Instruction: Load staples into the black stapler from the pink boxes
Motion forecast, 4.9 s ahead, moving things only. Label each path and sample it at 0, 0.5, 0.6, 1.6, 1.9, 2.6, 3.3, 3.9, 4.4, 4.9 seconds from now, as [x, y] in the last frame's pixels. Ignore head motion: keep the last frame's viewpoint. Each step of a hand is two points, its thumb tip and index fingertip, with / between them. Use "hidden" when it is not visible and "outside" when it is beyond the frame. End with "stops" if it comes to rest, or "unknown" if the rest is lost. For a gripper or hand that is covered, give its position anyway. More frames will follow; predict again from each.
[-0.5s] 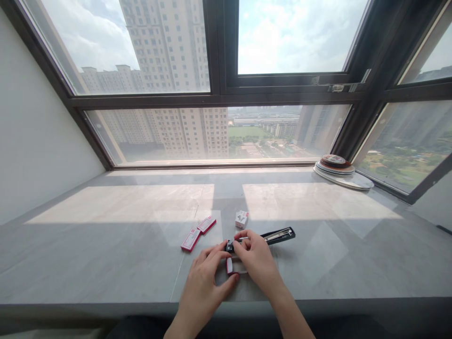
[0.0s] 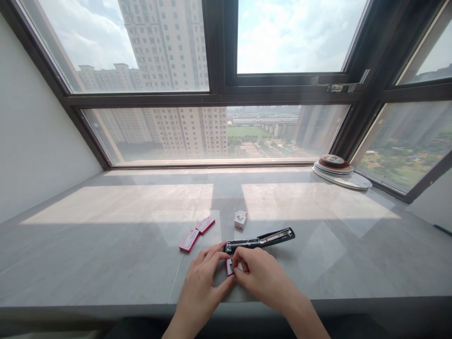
black stapler: [258, 241] [259, 242] [259, 242] [241, 241] [246, 239] [258, 240] [247, 240] [177, 237] stops
pink staple box: [233, 266] [250, 262] [250, 262] [250, 264] [252, 263] [205, 240] hidden hidden hidden [163, 249]
pink staple box: [206, 225] [206, 225] [206, 225] [206, 225] [206, 225] [210, 223] [226, 223] hidden hidden [163, 228]
small white box: [241, 219] [241, 219] [241, 219] [241, 219] [241, 219] [241, 219] [237, 225] [166, 224] [169, 226] [171, 227]
left hand: [231, 276]/[232, 261] [235, 261]/[227, 272] [239, 263]/[233, 274] [246, 259]/[240, 258] [256, 270]/[252, 267] [212, 242]/[211, 220] [237, 241]/[236, 223] [166, 242]/[172, 225] [179, 243]/[177, 221] [228, 249]/[228, 230]
right hand: [242, 269]/[238, 270] [264, 259]/[268, 263] [260, 260]/[262, 259] [236, 242]/[239, 235] [245, 240]/[247, 234] [261, 239]/[261, 235] [247, 233]/[241, 236] [175, 235]/[183, 231] [227, 234]/[228, 220] [249, 252]/[250, 232]

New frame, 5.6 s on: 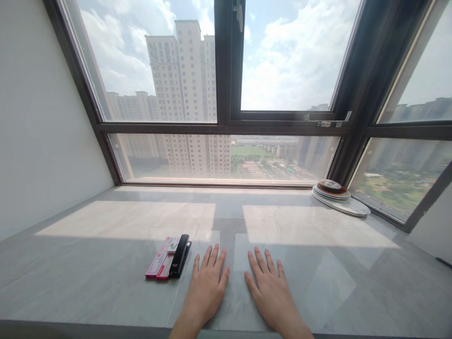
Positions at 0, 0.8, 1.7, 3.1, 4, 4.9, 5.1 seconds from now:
pink staple box: [165, 268] [165, 268] [165, 268] [165, 268] [247, 280] stops

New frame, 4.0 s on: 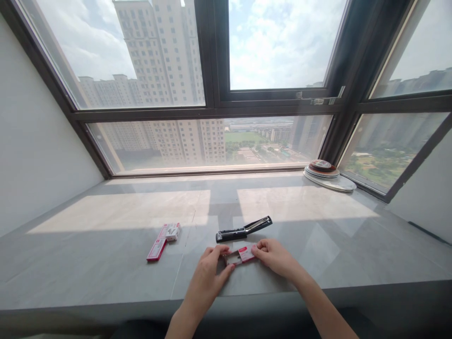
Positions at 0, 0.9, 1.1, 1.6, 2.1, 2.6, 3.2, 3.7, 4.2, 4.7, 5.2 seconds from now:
black stapler: [244, 232] [244, 232] [244, 232] [244, 232] [242, 234] [246, 244] [248, 244] [238, 244] [247, 239] [257, 245] [244, 248]
pink staple box: [242, 254] [245, 253] [243, 255] [241, 260] [243, 262] [245, 261] [245, 261] [245, 261] [245, 261] [228, 254] [233, 262]
left hand: [231, 265]/[232, 250] [229, 263]/[227, 246] [232, 256]/[232, 253] [237, 256]/[237, 254] [226, 246]/[223, 239] [229, 258]/[226, 251] [229, 258]/[226, 252] [231, 257]/[229, 251] [228, 266]/[240, 249] [230, 266]/[229, 238] [190, 240]/[189, 232]
right hand: [251, 248]/[256, 258] [259, 244]/[255, 244] [258, 252]/[253, 248] [250, 263]/[249, 257] [240, 255]/[239, 256] [230, 248]/[227, 250] [241, 253]/[242, 256] [240, 243]/[242, 238] [246, 237]/[248, 234] [257, 241]/[253, 236] [246, 242]/[246, 236]

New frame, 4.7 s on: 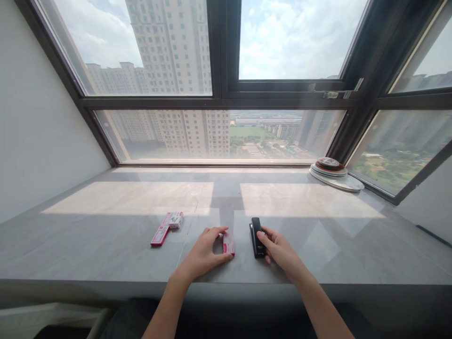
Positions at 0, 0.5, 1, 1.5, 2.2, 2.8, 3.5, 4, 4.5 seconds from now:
black stapler: [258, 237] [244, 239] [244, 240] [244, 239] [244, 240] [243, 239] [244, 241] [244, 241] [252, 237]
pink staple box: [229, 244] [234, 251] [234, 251] [234, 251] [234, 251] [234, 251] [234, 251] [234, 253] [243, 250]
pink staple box: [160, 235] [160, 235] [197, 247] [221, 240] [234, 248] [234, 248] [234, 248] [233, 249] [243, 245]
pink staple box: [169, 219] [169, 219] [169, 219] [169, 219] [165, 220] [232, 241] [235, 244] [233, 243] [242, 240]
small white box: [176, 220] [176, 220] [176, 220] [176, 220] [176, 220] [176, 220] [175, 220] [228, 227] [236, 225]
left hand: [230, 255]/[231, 229] [192, 229]/[191, 221] [197, 259]/[194, 240] [225, 250]/[225, 222] [168, 222]/[169, 211] [233, 257]/[232, 230] [198, 220]/[198, 216] [226, 220]/[228, 226] [238, 224]/[238, 223]
right hand: [258, 233]/[254, 229] [247, 234]/[247, 228] [246, 235]/[246, 231] [246, 235]/[245, 231] [246, 235]/[245, 232] [245, 236]/[244, 235] [249, 244]/[251, 233] [238, 260]/[239, 245] [247, 259]/[245, 244]

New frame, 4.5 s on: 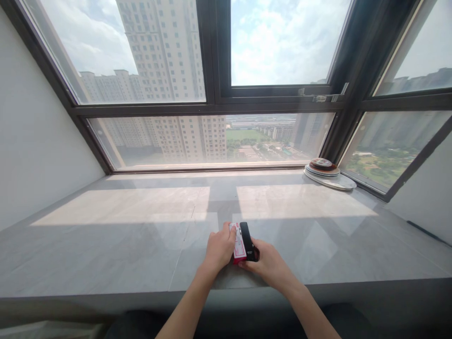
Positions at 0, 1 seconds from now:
black stapler: [248, 241] [320, 219]
pink staple box: [239, 254] [313, 229]
pink staple box: [239, 250] [313, 226]
pink staple box: [239, 244] [314, 222]
small white box: [232, 229] [302, 210]
left hand: [234, 229]/[234, 228] [290, 219]/[276, 209]
right hand: [243, 264]/[242, 248] [334, 234]/[332, 219]

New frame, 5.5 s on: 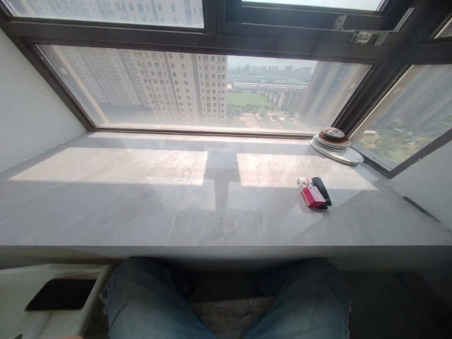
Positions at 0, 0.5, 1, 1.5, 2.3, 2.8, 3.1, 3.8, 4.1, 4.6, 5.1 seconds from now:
black stapler: [321, 191] [321, 191] [321, 191] [321, 191] [232, 197] [259, 203] [259, 203] [259, 209] [247, 201] [242, 202] [251, 203]
pink staple box: [311, 201] [311, 201] [311, 201] [311, 201] [222, 208] [209, 204] [209, 204] [212, 202] [236, 221] stops
pink staple box: [312, 197] [312, 197] [312, 197] [312, 197] [222, 203] [196, 194] [190, 190] stops
pink staple box: [314, 193] [314, 193] [314, 193] [314, 193] [222, 198] [193, 189] [180, 186] [170, 212] stops
small white box: [304, 184] [304, 184] [304, 184] [304, 184] [224, 182] [222, 175] stops

